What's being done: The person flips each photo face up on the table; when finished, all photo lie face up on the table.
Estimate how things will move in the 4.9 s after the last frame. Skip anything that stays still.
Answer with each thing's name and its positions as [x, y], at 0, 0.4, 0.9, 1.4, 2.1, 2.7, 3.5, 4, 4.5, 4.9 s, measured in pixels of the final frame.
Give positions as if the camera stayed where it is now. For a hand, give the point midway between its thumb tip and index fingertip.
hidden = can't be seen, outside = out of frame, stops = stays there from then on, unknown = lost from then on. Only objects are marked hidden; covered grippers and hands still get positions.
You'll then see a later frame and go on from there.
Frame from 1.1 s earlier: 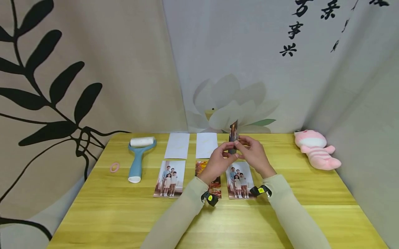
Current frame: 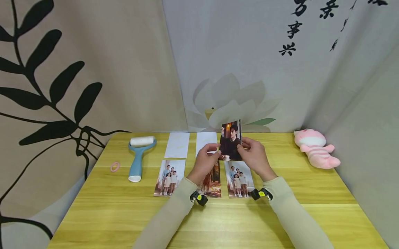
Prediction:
left hand: [217, 148] [215, 153] [214, 151] [217, 149] [220, 148] [220, 149] [216, 148] [202, 145] [194, 144] [194, 144]
right hand: [234, 142] [234, 144] [236, 142] [240, 143] [242, 145] [240, 146] [238, 145] [223, 142] [210, 143] [207, 146]

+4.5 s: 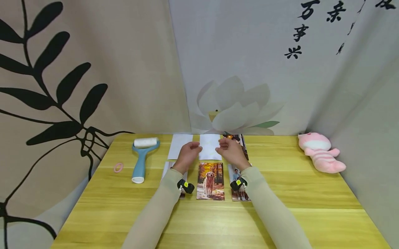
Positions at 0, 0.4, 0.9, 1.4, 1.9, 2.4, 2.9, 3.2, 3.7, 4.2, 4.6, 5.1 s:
close-up portrait photo of a man: [210, 147] [210, 147] [210, 146] [209, 144] [209, 144] [208, 142] [208, 137] [211, 138] stops
left hand: [197, 145] [198, 146] [198, 146] [196, 146] [199, 149] [199, 147] [205, 144] [212, 147] [216, 151] [202, 145] [197, 147] [197, 147]

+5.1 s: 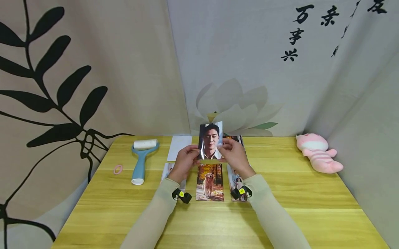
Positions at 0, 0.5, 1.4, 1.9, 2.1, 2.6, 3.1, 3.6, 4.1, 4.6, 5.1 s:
left hand: [196, 149] [195, 149] [195, 151] [196, 151] [196, 151] [186, 148] [172, 146] [167, 147] [168, 148] stops
right hand: [215, 142] [217, 147] [215, 152] [214, 153] [214, 153] [205, 149] [190, 148] [181, 149] stops

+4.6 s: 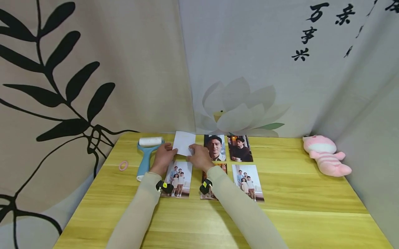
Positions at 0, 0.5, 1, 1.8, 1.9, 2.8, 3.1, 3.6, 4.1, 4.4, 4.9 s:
photo of a dog in autumn woods: [184, 144] [184, 143] [184, 139] [199, 137] [200, 136] [203, 138] [204, 138] [201, 140] [195, 141] [192, 141] [189, 143]
left hand: [171, 146] [173, 148] [176, 144] [197, 144] [200, 146] [201, 147] [189, 145] [187, 147] [181, 147] [176, 148] [175, 149]
right hand: [184, 152] [185, 150] [185, 146] [196, 138] [197, 138] [202, 144] [204, 144] [205, 148] [202, 143] [198, 145] [196, 148]

